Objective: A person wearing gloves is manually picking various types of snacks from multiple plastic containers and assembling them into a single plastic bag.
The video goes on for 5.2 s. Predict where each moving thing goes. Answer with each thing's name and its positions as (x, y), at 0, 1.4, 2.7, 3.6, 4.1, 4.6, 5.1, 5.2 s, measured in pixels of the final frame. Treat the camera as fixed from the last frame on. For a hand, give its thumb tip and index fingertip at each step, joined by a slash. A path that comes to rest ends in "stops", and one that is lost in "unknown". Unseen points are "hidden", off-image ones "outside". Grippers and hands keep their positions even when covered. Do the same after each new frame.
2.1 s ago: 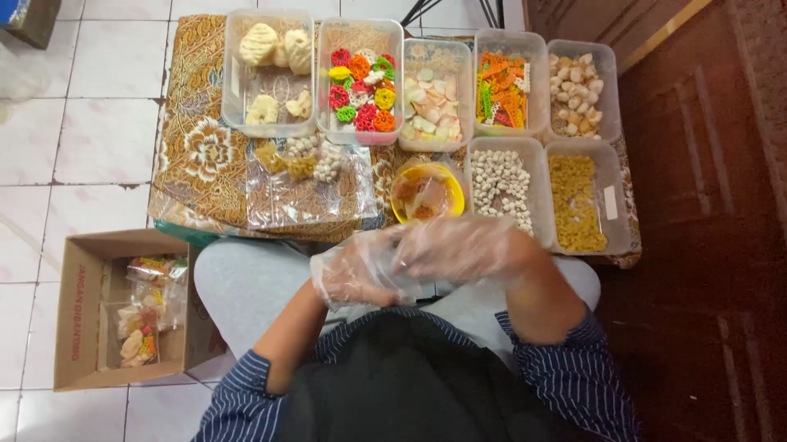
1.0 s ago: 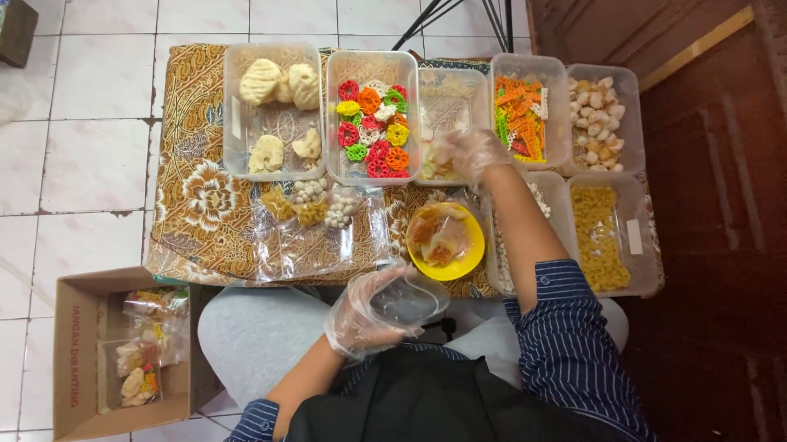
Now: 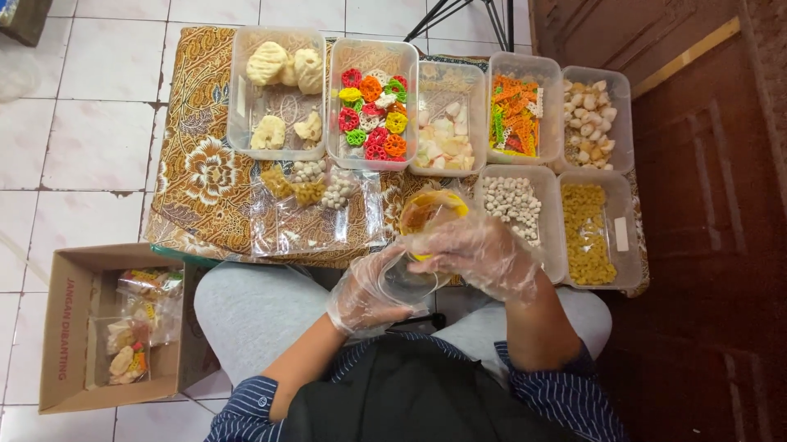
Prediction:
left hand: (418, 309)/(407, 246) (407, 309)/(407, 245) (404, 306)/(407, 245) (397, 309)/(406, 250) (401, 308)/(407, 248) stops
right hand: (412, 274)/(402, 259) (441, 166)/(445, 142) (457, 135)/(469, 143) (419, 174)/(409, 167) (441, 120)/(457, 118) (469, 258)/(466, 244) (445, 139)/(444, 140) (432, 135)/(440, 135)

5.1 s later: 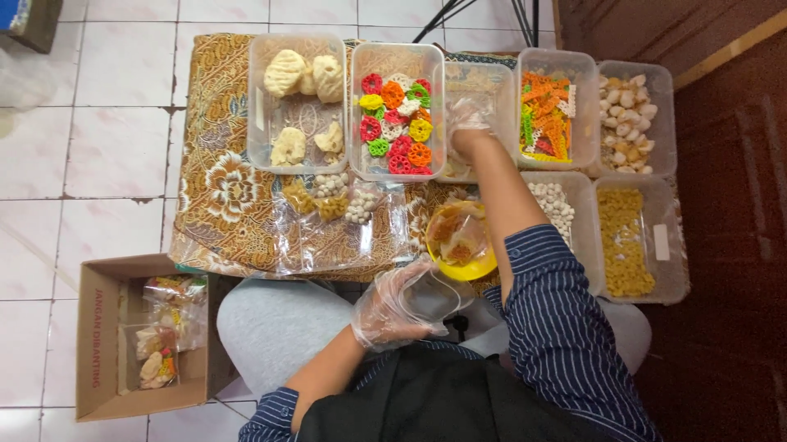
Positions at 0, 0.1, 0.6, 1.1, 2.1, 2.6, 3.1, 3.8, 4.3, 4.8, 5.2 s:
right hand: (465, 140)/(464, 141) (452, 137)/(460, 137) (478, 151)/(487, 121) (473, 156)/(483, 134) (491, 232)/(495, 228) (457, 156)/(460, 151) (546, 206)/(522, 204) (477, 152)/(478, 143) (497, 239)/(500, 220) (465, 168)/(467, 156) (462, 171)/(463, 164)

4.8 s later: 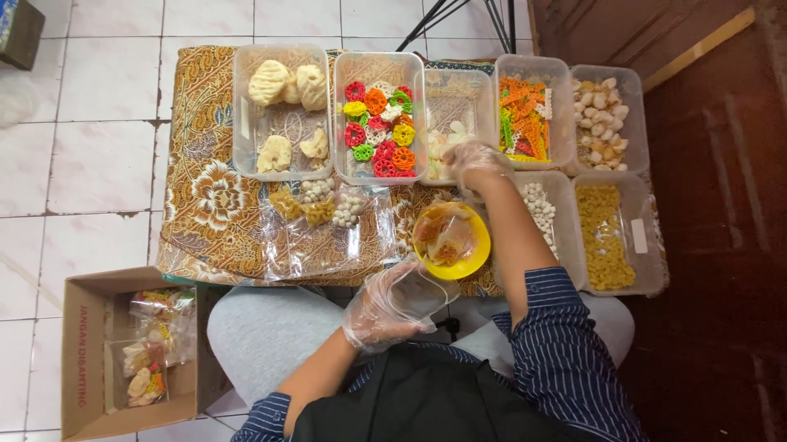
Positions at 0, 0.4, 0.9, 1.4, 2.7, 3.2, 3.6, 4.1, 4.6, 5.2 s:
right hand: (447, 171)/(449, 159) (444, 174)/(446, 167) (477, 170)/(476, 171) (477, 150)/(480, 151) (457, 146)/(461, 148) (450, 207)/(445, 206) (449, 184)/(436, 171) (447, 163)/(457, 158) (471, 172)/(467, 147) (471, 203)/(465, 189)

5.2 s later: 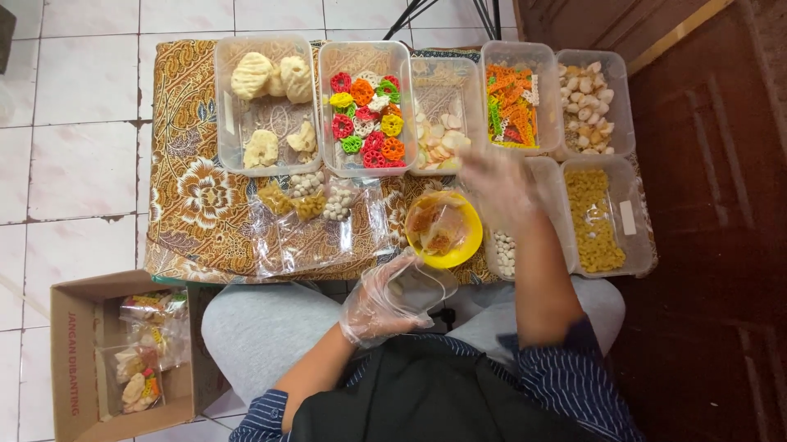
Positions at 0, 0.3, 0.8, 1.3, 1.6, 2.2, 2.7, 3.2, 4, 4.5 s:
clear plastic bag: (419, 287) (417, 286) (419, 287) (416, 286) (418, 284) (421, 292) (367, 295) (367, 304) (391, 296) (398, 304)
pale oval cracker: hidden hidden hidden hidden hidden (431, 250) (386, 326) (389, 335) (410, 322) (419, 332)
left hand: (413, 333)/(412, 257) (417, 328)/(410, 251) (413, 325)/(415, 255) (409, 331)/(411, 254) (414, 322)/(412, 254) (421, 331)/(415, 258) (420, 305)/(393, 255) (415, 316)/(390, 260) (428, 308)/(403, 245) (429, 313)/(404, 248)
right hand: (461, 190)/(455, 176) (437, 157)/(451, 150) (445, 196)/(439, 187) (452, 157)/(448, 148) (443, 148)/(448, 141) (441, 257)/(434, 243) (466, 242)/(462, 226) (457, 223)/(443, 216) (421, 240)/(428, 220) (426, 263)/(432, 240)

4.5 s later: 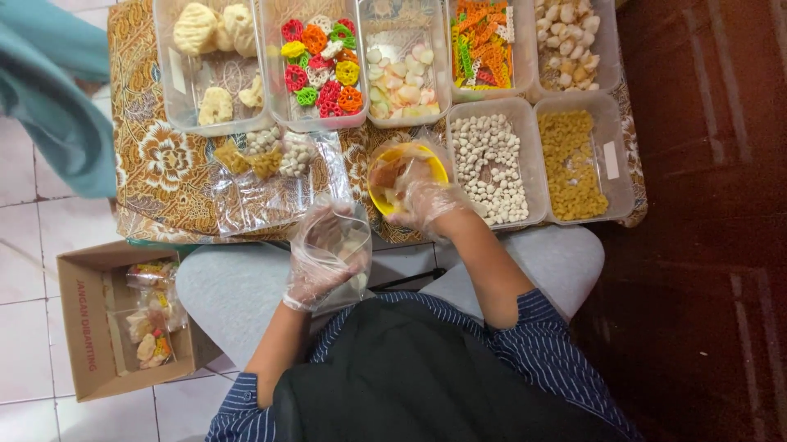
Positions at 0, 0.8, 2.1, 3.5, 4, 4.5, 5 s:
clear plastic bag: (337, 254) (335, 262) (429, 196) (420, 198) stops
left hand: (370, 263)/(340, 199) (353, 286)/(323, 213) (459, 229)/(434, 165) (463, 232)/(416, 176) (445, 247)/(424, 178) (449, 245)/(426, 186) (447, 245)/(420, 188)
right hand: (387, 219)/(396, 196) (480, 106)/(441, 83) (571, 42)/(561, 44) (540, 69)/(562, 75) (562, 72)/(566, 58) (550, 110)/(557, 104) (552, 95)/(562, 82)

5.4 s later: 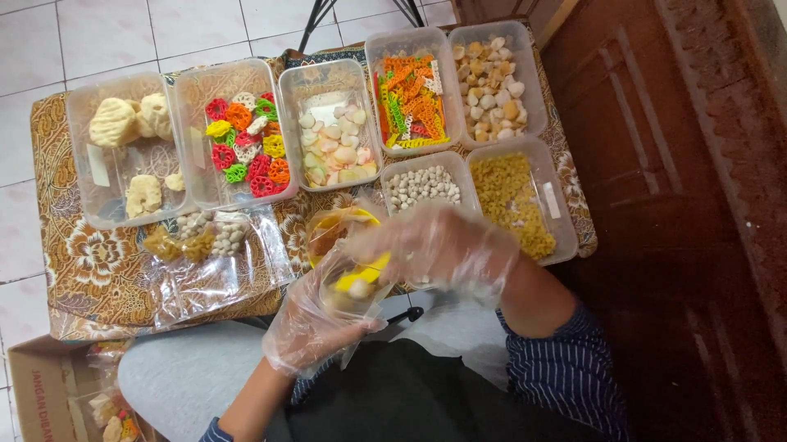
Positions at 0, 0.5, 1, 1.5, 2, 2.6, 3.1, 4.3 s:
clear plastic bag: (352, 289) (343, 281) (337, 300) (305, 381) (269, 359) (241, 318) (212, 317) (211, 307)
left hand: (383, 323)/(353, 256) (362, 331)/(332, 255) (363, 354)/(329, 272) (342, 410)/(294, 340) (189, 387)/(193, 330) (163, 329)/(214, 307) (133, 346)/(179, 322) (151, 337)/(159, 332)
right hand: (387, 264)/(370, 257) (492, 127)/(475, 116) (380, 248)/(370, 235) (331, 383)/(311, 352) (313, 396)/(302, 346) (320, 313)/(302, 281) (254, 193)/(255, 183) (261, 174)/(265, 163)

